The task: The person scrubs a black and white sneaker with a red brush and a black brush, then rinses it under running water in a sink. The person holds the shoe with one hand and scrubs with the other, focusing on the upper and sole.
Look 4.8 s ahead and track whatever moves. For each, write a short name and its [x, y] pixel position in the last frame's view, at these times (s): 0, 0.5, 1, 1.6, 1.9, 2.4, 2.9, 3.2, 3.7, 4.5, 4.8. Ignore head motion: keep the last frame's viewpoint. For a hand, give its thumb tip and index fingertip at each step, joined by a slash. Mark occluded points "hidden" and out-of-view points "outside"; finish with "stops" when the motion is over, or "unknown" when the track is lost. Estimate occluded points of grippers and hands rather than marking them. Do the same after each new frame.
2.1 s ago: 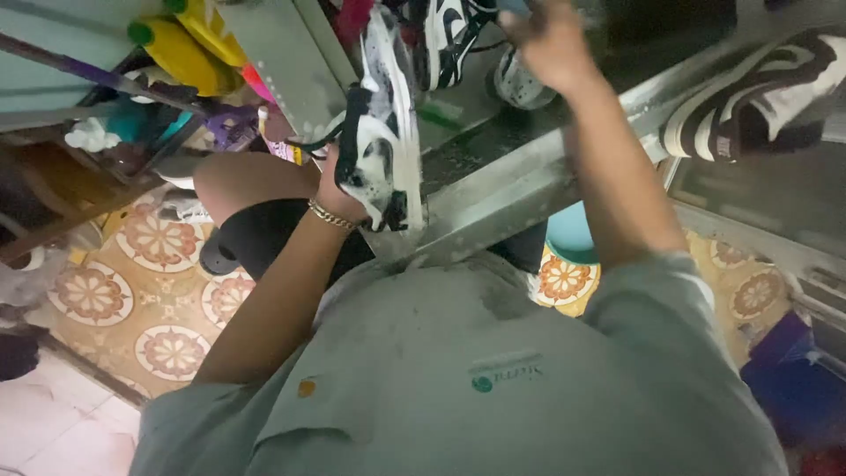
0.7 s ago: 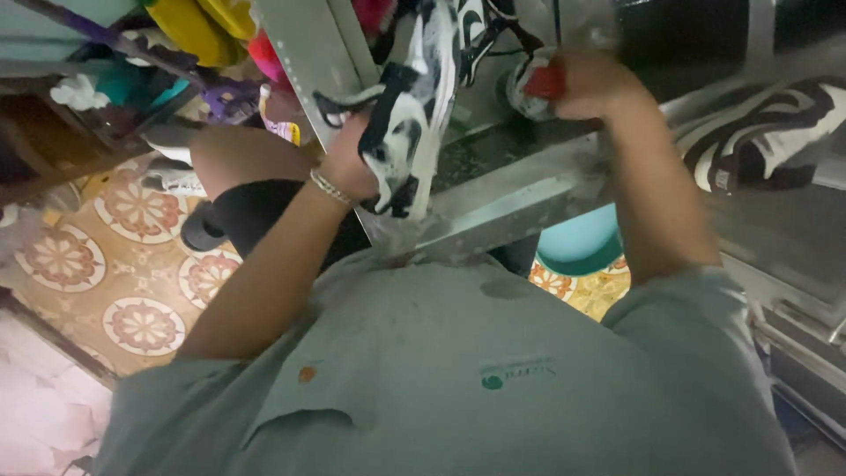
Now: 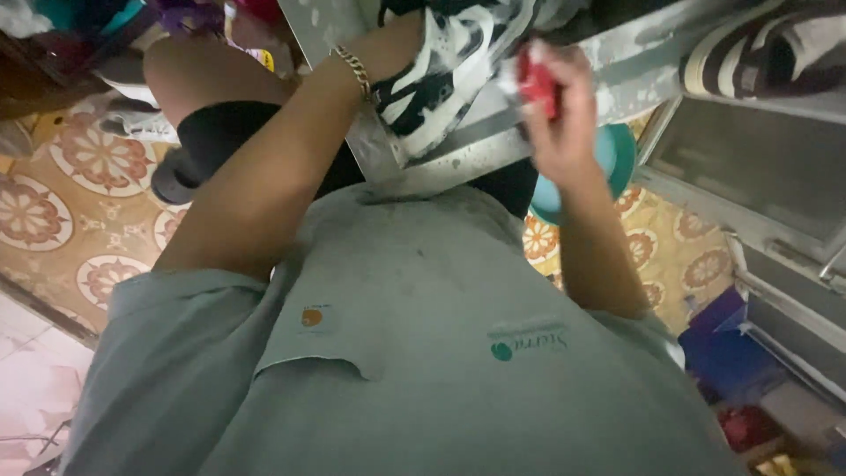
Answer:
black and white sneaker: [452, 66] hidden hidden [455, 71] [452, 73] [461, 76] [453, 76] [445, 74] [425, 70] [437, 65] [439, 70]
red scrub brush: [533, 82] [487, 111] [487, 112] [511, 93] [507, 96] [501, 111] [509, 97] [517, 83] [473, 108] [511, 138] [514, 132]
right hand: [531, 96]/[544, 58] [494, 114]/[493, 103] [493, 114]/[489, 108] [497, 110]/[498, 99] [490, 118]/[490, 108] [480, 128]/[479, 123] [500, 105]/[491, 100] [496, 107]/[502, 88] [466, 127]/[476, 100] [540, 103]/[541, 128] [539, 99]/[541, 122]

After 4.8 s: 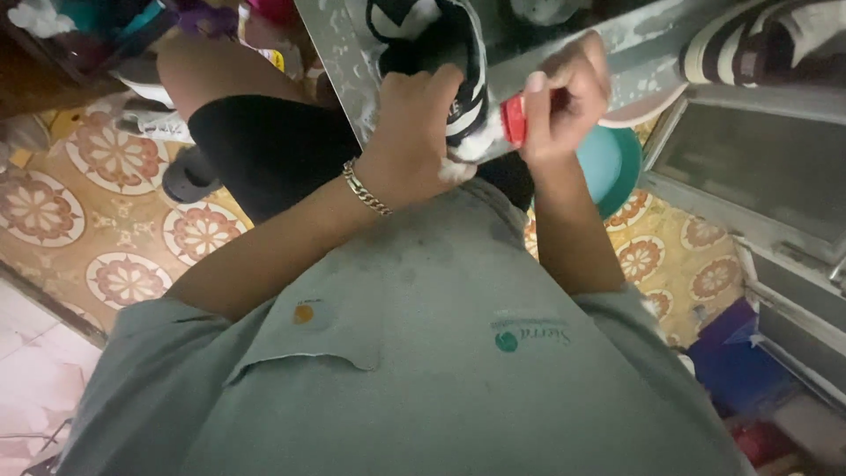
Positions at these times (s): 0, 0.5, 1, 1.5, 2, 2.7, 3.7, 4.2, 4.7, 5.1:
black and white sneaker: [439, 66] [427, 69] [479, 86] [487, 90] [494, 101] [486, 109] [441, 93] [448, 93] stops
red scrub brush: [509, 122] [476, 176] [601, 119] [547, 186] [609, 100] [537, 116] [475, 115] [481, 102] [443, 159] [485, 110]
left hand: [473, 162]/[455, 112] [442, 156]/[444, 119] [503, 163]/[503, 110] [531, 158]/[509, 137] [513, 131]/[516, 85] [525, 116]/[536, 82] [503, 37]/[491, 15] [502, 37]/[489, 5] [506, 42]/[471, 39] [494, 40]/[472, 37]
right hand: [531, 88]/[535, 112] [497, 131]/[506, 152] [657, 66]/[648, 94] [627, 105]/[612, 134] [654, 64]/[639, 96] [594, 69]/[582, 97] [501, 62]/[508, 79] [490, 65]/[506, 94] [459, 113]/[472, 134] [506, 79]/[508, 106]

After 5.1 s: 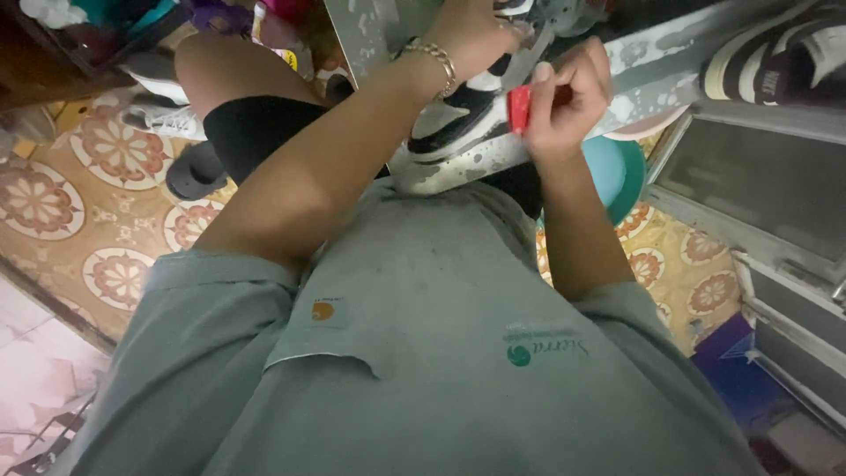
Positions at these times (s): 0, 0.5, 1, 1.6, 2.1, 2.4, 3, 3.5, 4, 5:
black and white sneaker: [473, 93] [473, 87] [471, 83] outside outside outside outside hidden hidden hidden
black and white sneaker: hidden hidden hidden hidden outside outside [470, 15] [416, 88] [420, 78] [470, 94]
red scrub brush: [517, 110] [443, 177] [562, 64] [715, 2] outside outside outside hidden hidden hidden
black round-headed brush: hidden hidden hidden hidden hidden hidden outside [585, 7] outside [540, 60]
left hand: [520, 40]/[498, 36] [522, 33]/[512, 3] [526, 32]/outside outside [504, 15]/outside outside [431, 83]/[414, 88] [343, 140]/[369, 108] [470, 117]/[416, 69] [440, 66]/[431, 63]
right hand: [539, 79]/[539, 106] [473, 131]/[482, 153] [591, 37]/[590, 70] [668, 16]/outside outside outside outside [628, 9]/[621, 2] [645, 23]/outside [544, 116]/[546, 88]

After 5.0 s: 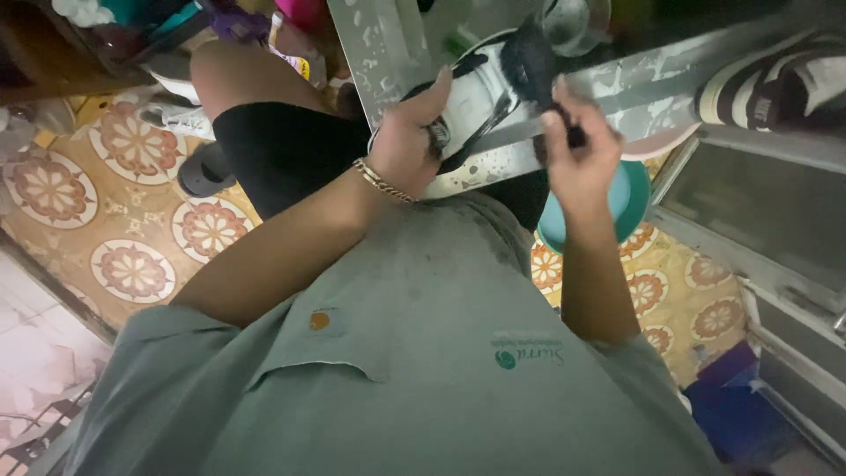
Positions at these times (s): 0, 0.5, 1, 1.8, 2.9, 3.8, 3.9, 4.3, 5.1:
black and white sneaker: [469, 103] [496, 82] [495, 97] [497, 96] [504, 99] [457, 108] [459, 109] [462, 104] [457, 109]
black round-headed brush: [535, 73] [466, 139] [531, 80] [571, 74] [521, 99] [580, 81] [536, 99] [473, 128] [507, 74]
left hand: [440, 75]/[435, 72] [447, 53]/[504, 55] [453, 61]/[481, 76] [453, 56]/[468, 86] [468, 48]/[481, 97] [497, 127]/[507, 127] [502, 137]/[513, 136] [500, 169]/[518, 168] [508, 193]/[499, 172]
right hand: [538, 126]/[541, 100] [501, 162]/[506, 147] [550, 129]/[557, 109] [571, 120]/[573, 100] [556, 137]/[560, 116] [574, 125]/[584, 111] [553, 135]/[565, 117] [515, 150]/[521, 130] [525, 119]/[529, 93]

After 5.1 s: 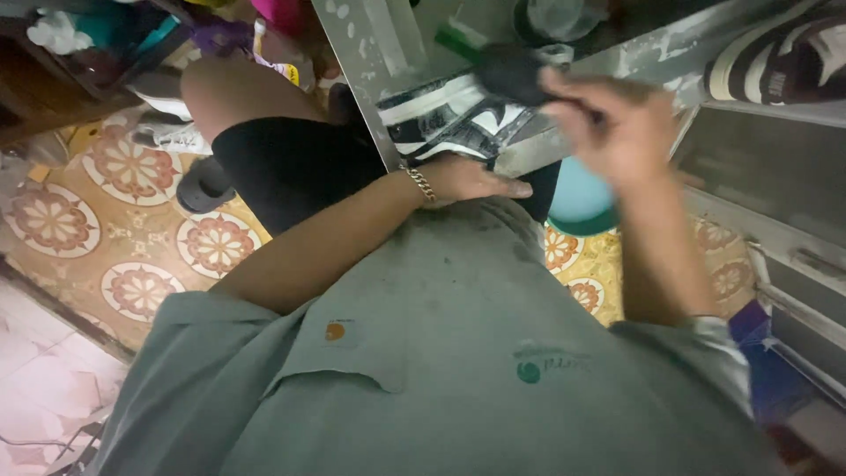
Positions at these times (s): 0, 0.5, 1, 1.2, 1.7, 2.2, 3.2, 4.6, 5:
black and white sneaker: [463, 112] [471, 110] [463, 114] [465, 113] [461, 103] [502, 89] [457, 69] [496, 73] [497, 80]
black round-headed brush: [516, 77] [477, 151] [535, 78] [573, 76] [503, 116] [560, 60] outside [537, 59] [520, 84]
left hand: [525, 196]/[509, 170] [515, 191]/[524, 174] [520, 203]/[508, 177] [556, 199]/[529, 158] [499, 206]/[504, 186] [440, 112]/[488, 74] [454, 113]/[453, 62] [484, 151]/[488, 81] [481, 159]/[487, 85]
right hand: [538, 121]/[540, 95] [517, 162]/[518, 143] [545, 124]/[551, 110] [571, 119]/[577, 115] [545, 140]/[546, 131] [561, 126]/[571, 106] outside [547, 118]/[549, 104] [542, 124]/[548, 99]

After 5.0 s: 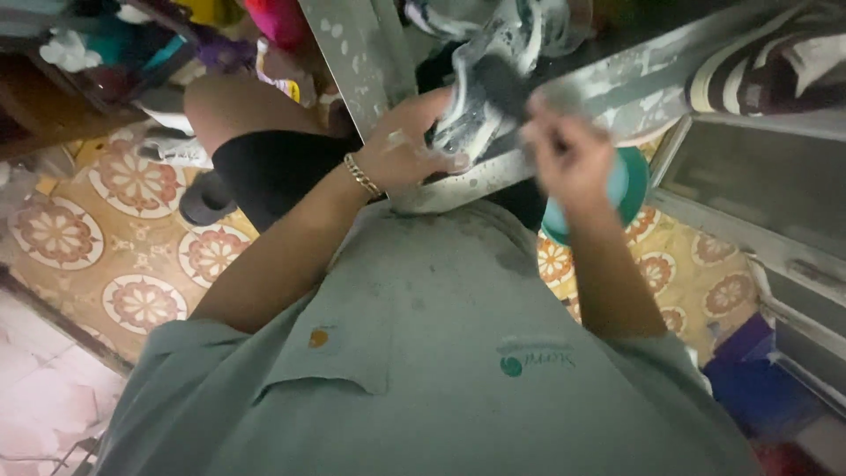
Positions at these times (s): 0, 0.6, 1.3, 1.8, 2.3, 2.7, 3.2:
black and white sneaker: [482, 86] [477, 90] [506, 86] [502, 82] [505, 104] [502, 122] [503, 127]
black round-headed brush: [505, 90] [490, 94] [524, 119] [573, 72] [609, 87] [560, 130] [594, 106]
left hand: [468, 162]/[474, 91] [463, 178]/[465, 108] [520, 119]/[511, 101] [533, 110]/[530, 86] [529, 113]/[524, 104] [537, 145]/[520, 146] [546, 150]/[533, 141]
right hand: [527, 128]/[533, 104] [518, 140]/[520, 122] [552, 150]/[565, 135] [594, 125]/[610, 107] [609, 136]/[625, 113] [627, 161]/[646, 132] [646, 150]/[645, 128]

